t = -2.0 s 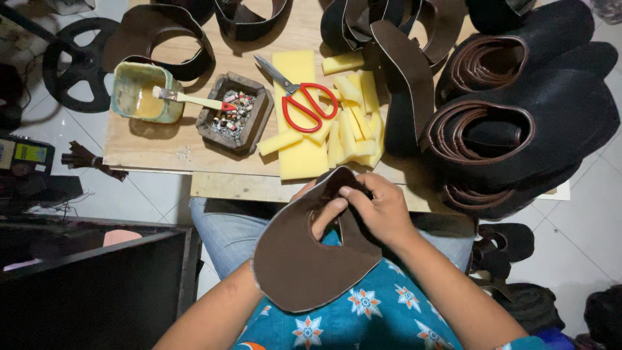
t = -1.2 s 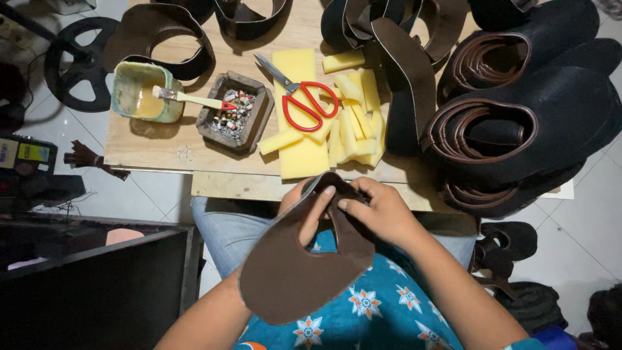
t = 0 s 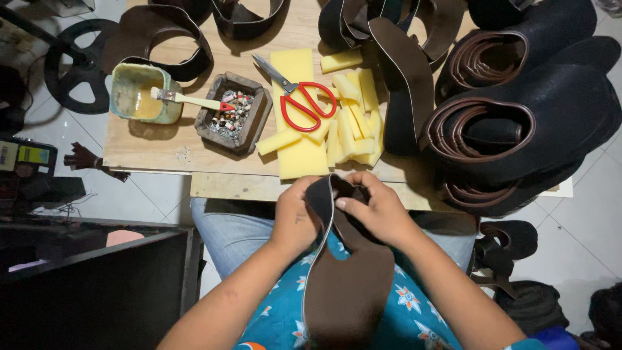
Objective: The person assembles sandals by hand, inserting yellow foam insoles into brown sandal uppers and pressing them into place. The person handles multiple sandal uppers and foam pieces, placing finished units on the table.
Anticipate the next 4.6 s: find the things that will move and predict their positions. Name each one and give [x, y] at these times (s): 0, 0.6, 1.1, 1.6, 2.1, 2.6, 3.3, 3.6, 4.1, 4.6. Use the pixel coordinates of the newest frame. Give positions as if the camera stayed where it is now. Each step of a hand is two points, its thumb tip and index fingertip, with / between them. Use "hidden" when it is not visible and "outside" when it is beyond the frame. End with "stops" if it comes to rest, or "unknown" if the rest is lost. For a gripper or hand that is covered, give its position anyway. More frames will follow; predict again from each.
brown and black sandal upper: [345, 267] [333, 268] [325, 272] [318, 252] [337, 273] [349, 263] [362, 152] [315, 167] [346, 215] [342, 199]
left hand: [332, 201]/[333, 187] [327, 194]/[324, 185] [334, 201]/[327, 188] [333, 202]/[329, 197] [331, 202]/[339, 193] [332, 201]/[344, 199] [195, 173]/[240, 183] [324, 182]/[338, 159] [333, 209]/[359, 201] [360, 251]/[353, 198]
right hand: [344, 200]/[347, 186] [350, 196]/[350, 182] [348, 206]/[348, 200] [343, 205]/[346, 201] [351, 197]/[352, 195] [357, 186]/[352, 190] [424, 147]/[438, 131] [345, 210]/[356, 184] [402, 197]/[383, 184] [368, 215]/[362, 196]

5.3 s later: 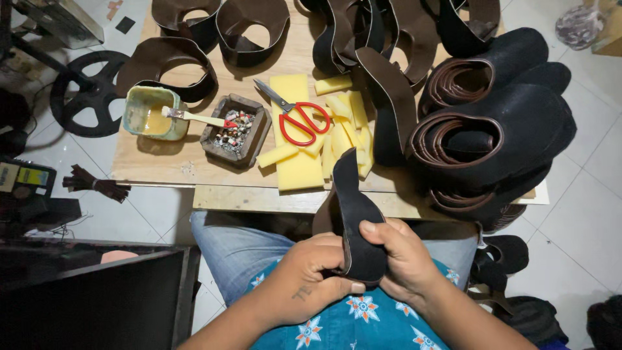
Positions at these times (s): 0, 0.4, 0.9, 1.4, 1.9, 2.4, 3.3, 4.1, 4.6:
brown and black sandal upper: [356, 219] [350, 211] [362, 201] [352, 184] [333, 221] [347, 192] [146, 29] hidden hidden
left hand: [359, 292]/[359, 277] [357, 290]/[345, 273] [355, 261]/[347, 245] [335, 223]/[328, 215] [308, 201]/[330, 191] [309, 219]/[332, 196] [191, 48]/[195, 48] [262, 116]/[259, 95] [311, 194]/[307, 174]
right hand: [366, 226]/[351, 229] [359, 228]/[347, 225] [376, 191]/[357, 185] [347, 231]/[338, 194] [345, 269]/[336, 245] [349, 269]/[348, 250] [377, 218]/[381, 202] [379, 209]/[382, 197] [378, 212]/[381, 201]

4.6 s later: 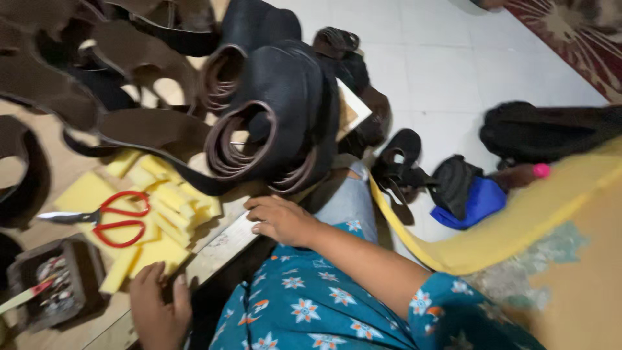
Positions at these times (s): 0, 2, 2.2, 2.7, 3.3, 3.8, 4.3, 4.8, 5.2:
brown and black sandal upper: hidden outside outside outside [76, 272] [149, 347] [124, 332] [124, 329] [120, 296]
yellow foam strip: [121, 269] [121, 269] [121, 269] [121, 269] [121, 269] [121, 269] [124, 257] [124, 232] [188, 228]
left hand: [180, 273]/[161, 260] outside outside outside [185, 306]/[169, 295] [182, 293]/[196, 294] [142, 294]/[123, 283] [149, 291]/[129, 282] [161, 253]/[157, 241]
right hand: [256, 231]/[252, 219] [200, 175]/[201, 168] [203, 187]/[203, 179] [210, 209]/[211, 201] [197, 259]/[179, 223] [193, 278]/[179, 256] [136, 249]/[117, 247] [105, 260]/[96, 245] [168, 251]/[163, 257]

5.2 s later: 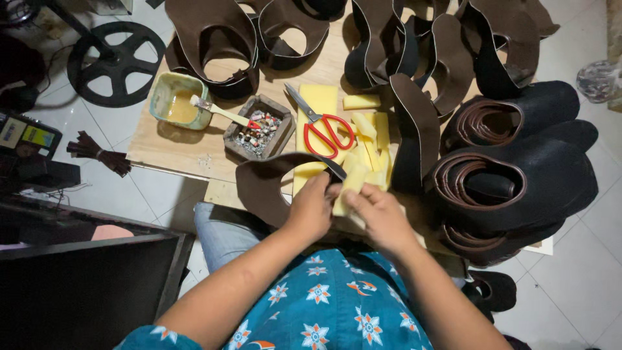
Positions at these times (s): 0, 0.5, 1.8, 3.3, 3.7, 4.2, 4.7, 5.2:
brown and black sandal upper: [280, 185] [286, 189] [289, 201] [291, 203] [289, 206] [293, 215] [313, 235] [306, 231]
left hand: [328, 188]/[331, 178] [340, 184]/[340, 173] [340, 195]/[338, 181] [339, 181]/[333, 194] [341, 184]/[339, 196] [346, 206]/[353, 181] [316, 184]/[325, 162] [315, 185]/[329, 164]
right hand: [348, 198]/[335, 195] [355, 195]/[362, 191] [348, 204]/[357, 194] [353, 196]/[347, 188] [344, 202]/[346, 192] [355, 190]/[358, 181] [348, 179]/[346, 179] [335, 191]/[329, 180]

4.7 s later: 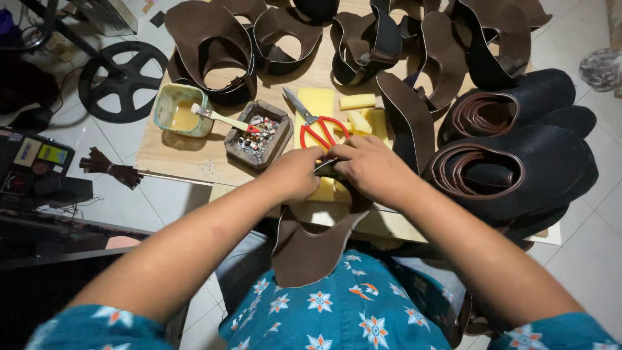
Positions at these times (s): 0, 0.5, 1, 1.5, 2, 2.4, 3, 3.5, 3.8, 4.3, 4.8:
left hand: [314, 182]/[322, 160] [313, 183]/[326, 162] [311, 187]/[318, 167] [313, 182]/[316, 171] [324, 174]/[320, 166] [320, 175]/[316, 168] [320, 176]/[318, 171] [320, 177]/[320, 167] [315, 180]/[319, 172] [322, 181]/[327, 173] [319, 183]/[321, 178]
right hand: [343, 175]/[343, 174] [334, 188]/[327, 177] [334, 193]/[325, 181] [330, 188]/[326, 180] [329, 180]/[338, 168] [340, 190]/[343, 179] [342, 193]/[341, 177] [340, 191]/[335, 177] [336, 192]/[336, 182] [339, 192]/[341, 180] [339, 192]/[342, 184]

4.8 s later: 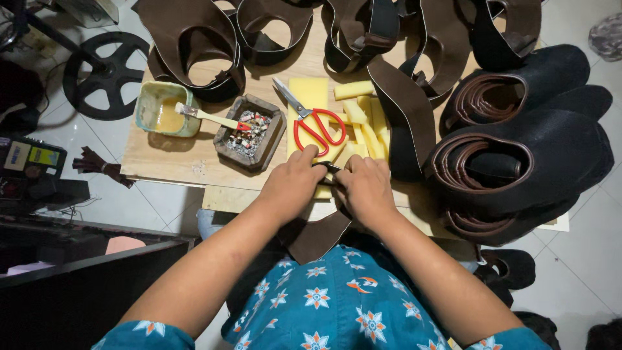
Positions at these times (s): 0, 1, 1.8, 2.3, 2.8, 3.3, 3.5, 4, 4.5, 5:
brown and black sandal upper: [315, 226] [315, 224] [316, 218] [309, 222] [309, 225] [324, 224] [322, 223] [316, 221] [314, 149] [284, 203]
left hand: [315, 182]/[317, 177] [317, 188]/[321, 177] [320, 173]/[315, 170] [314, 179]/[319, 170] [319, 175]/[316, 161] [318, 176]/[320, 159] [321, 179]/[320, 168] [329, 172]/[324, 147] [282, 165]/[284, 154] [237, 183]/[251, 176]
right hand: [337, 190]/[339, 182] [339, 184]/[342, 178] [342, 177]/[345, 165] [330, 178]/[334, 169] [326, 178]/[334, 171] [343, 191]/[344, 176] [342, 189]/[345, 182] [343, 180]/[349, 175] [351, 173]/[359, 158] [340, 199]/[348, 183]

